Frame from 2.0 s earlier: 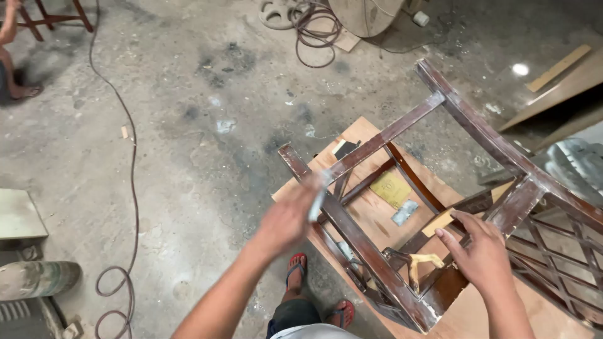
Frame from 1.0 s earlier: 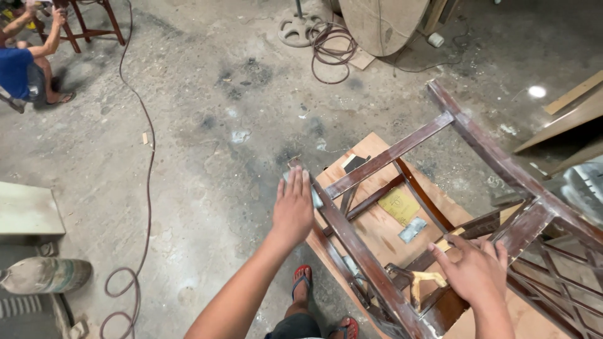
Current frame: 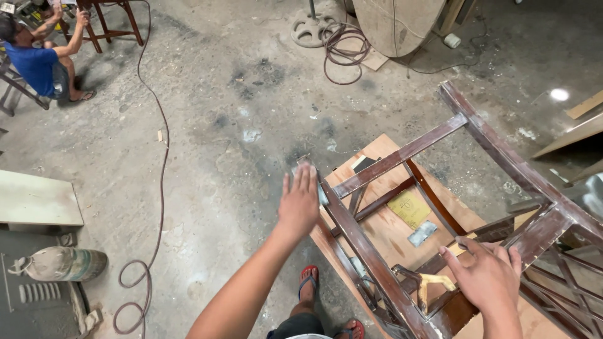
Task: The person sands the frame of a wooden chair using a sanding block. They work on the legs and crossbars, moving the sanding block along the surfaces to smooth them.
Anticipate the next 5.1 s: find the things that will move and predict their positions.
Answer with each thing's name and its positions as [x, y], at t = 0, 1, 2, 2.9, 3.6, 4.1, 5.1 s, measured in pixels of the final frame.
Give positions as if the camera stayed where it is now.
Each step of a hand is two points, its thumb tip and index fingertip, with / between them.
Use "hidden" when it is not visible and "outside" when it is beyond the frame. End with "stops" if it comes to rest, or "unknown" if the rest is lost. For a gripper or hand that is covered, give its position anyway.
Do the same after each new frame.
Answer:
gray-blue sanding block: [314, 186] [314, 177] [320, 189] [313, 181] [346, 239] [325, 219] [296, 165]
left hand: [310, 194]/[313, 168] [306, 181]/[310, 156] [309, 194]/[320, 166] [302, 188]/[311, 161] [329, 239]/[358, 211] [324, 228]/[329, 197] [296, 169]/[292, 166]

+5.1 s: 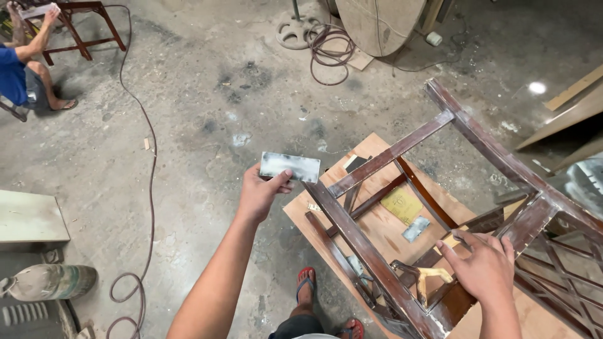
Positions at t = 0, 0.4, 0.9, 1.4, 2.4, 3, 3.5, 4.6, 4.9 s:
gray-blue sanding block: [290, 168] [306, 180] [336, 214] [300, 169] [323, 193] [308, 173] [337, 205] [356, 213] [393, 263]
left hand: [290, 171]/[286, 169] [304, 188]/[316, 175] [344, 252]/[347, 211] [292, 195]/[308, 163] [314, 222]/[335, 194] [296, 205]/[321, 177] [337, 224]/[341, 217] [349, 223]/[349, 231] [389, 269]/[402, 277]

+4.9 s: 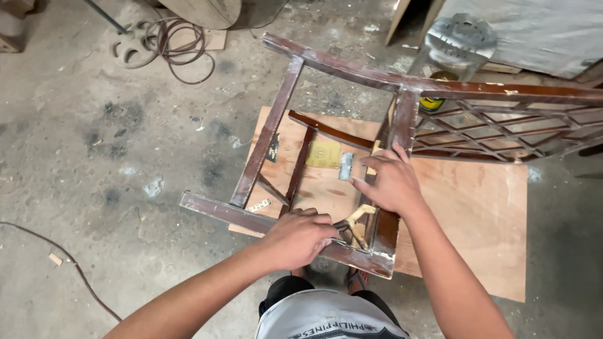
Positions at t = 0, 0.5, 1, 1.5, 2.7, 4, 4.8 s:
gray-blue sanding block: [320, 234] [349, 231] [342, 233] [341, 228] [337, 213] [341, 216] [356, 202]
left hand: [320, 242]/[335, 240] [341, 249]/[349, 255] [335, 248]/[349, 242] [334, 231]/[341, 229] [356, 217]/[343, 215] [353, 221]/[343, 215] [365, 211]/[356, 203]
right hand: [354, 182]/[360, 163] [351, 182]/[360, 163] [351, 182]/[359, 161] [354, 181]/[360, 165] [355, 182]/[362, 165] [364, 172]/[364, 161] [364, 178]/[362, 166]

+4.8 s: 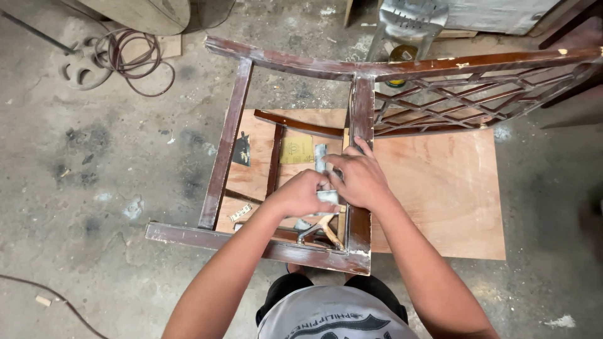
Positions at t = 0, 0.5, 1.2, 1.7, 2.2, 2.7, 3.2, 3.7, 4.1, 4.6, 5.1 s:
gray-blue sanding block: [324, 201] [327, 198] [309, 199] [398, 180] [328, 192] [327, 193] [309, 203] [317, 196] [318, 198] [312, 207] [328, 159]
left hand: [334, 209]/[325, 201] [342, 207]/[333, 200] [311, 204]/[301, 199] [328, 247]/[310, 229] [296, 271]/[274, 245] [294, 269]/[286, 219] [296, 271]/[282, 219] [294, 262]/[287, 221] [295, 265]/[290, 222] [295, 263]/[273, 239] [296, 264]/[271, 241]
right hand: [330, 175]/[326, 162] [335, 163]/[327, 146] [316, 220]/[311, 198] [391, 192]/[405, 184] [331, 204]/[316, 210] [327, 202]/[331, 217] [298, 217]/[294, 225] [307, 234]/[290, 224] [316, 225]/[291, 220] [300, 244]/[284, 234] [314, 195]/[302, 190]

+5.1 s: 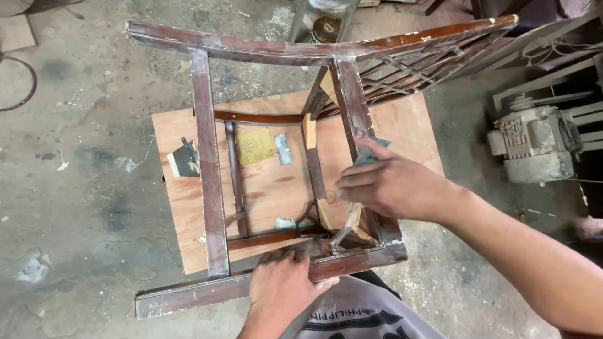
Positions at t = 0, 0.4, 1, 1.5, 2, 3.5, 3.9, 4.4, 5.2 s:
gray-blue sanding block: [364, 165] [352, 207] [353, 201] hidden hidden [334, 234] [325, 233] [335, 231] [359, 209]
left hand: [341, 280]/[297, 263] [340, 279]/[299, 259] [340, 280]/[302, 263] [338, 280]/[304, 259] [338, 280]/[297, 263] [337, 279]/[304, 256] [338, 279]/[303, 255] [340, 279]/[300, 260] [349, 288]/[316, 230]
right hand: [359, 207]/[341, 204] [343, 232]/[359, 244] [344, 212]/[331, 224] [325, 232]/[321, 236] [329, 242]/[335, 239] [326, 255]/[341, 241] [322, 250]/[332, 238] [329, 250]/[338, 237] [348, 213]/[342, 191]

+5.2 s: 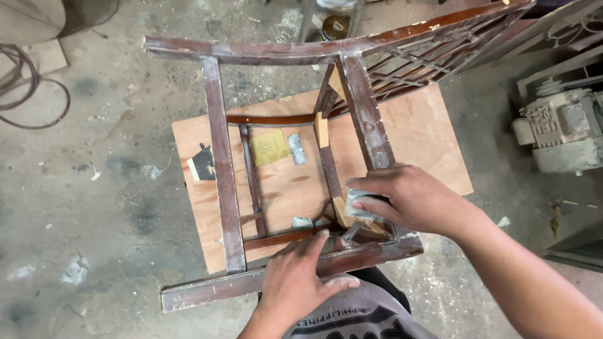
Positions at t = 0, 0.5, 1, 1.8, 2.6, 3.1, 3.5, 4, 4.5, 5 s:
gray-blue sanding block: [366, 204] [358, 189] [368, 199] [371, 195] [341, 209] [341, 219] [358, 210] [365, 204] [364, 199] [375, 194]
left hand: [360, 283]/[326, 227] [372, 204]/[357, 166] [357, 197]/[367, 197] [366, 197]/[374, 205] [354, 224]/[370, 194] [348, 239]/[364, 203] [369, 219]/[354, 212] [379, 210]/[367, 208] [375, 208]/[366, 201] [382, 200]/[382, 192]
right hand: [355, 208]/[348, 186] [365, 192]/[352, 127] [335, 119]/[337, 79] [335, 123]/[336, 80] [338, 129]/[337, 92] [338, 129]/[336, 96] [338, 130]/[337, 102] [340, 131]/[337, 106] [345, 132]/[338, 109] [345, 134]/[338, 113]

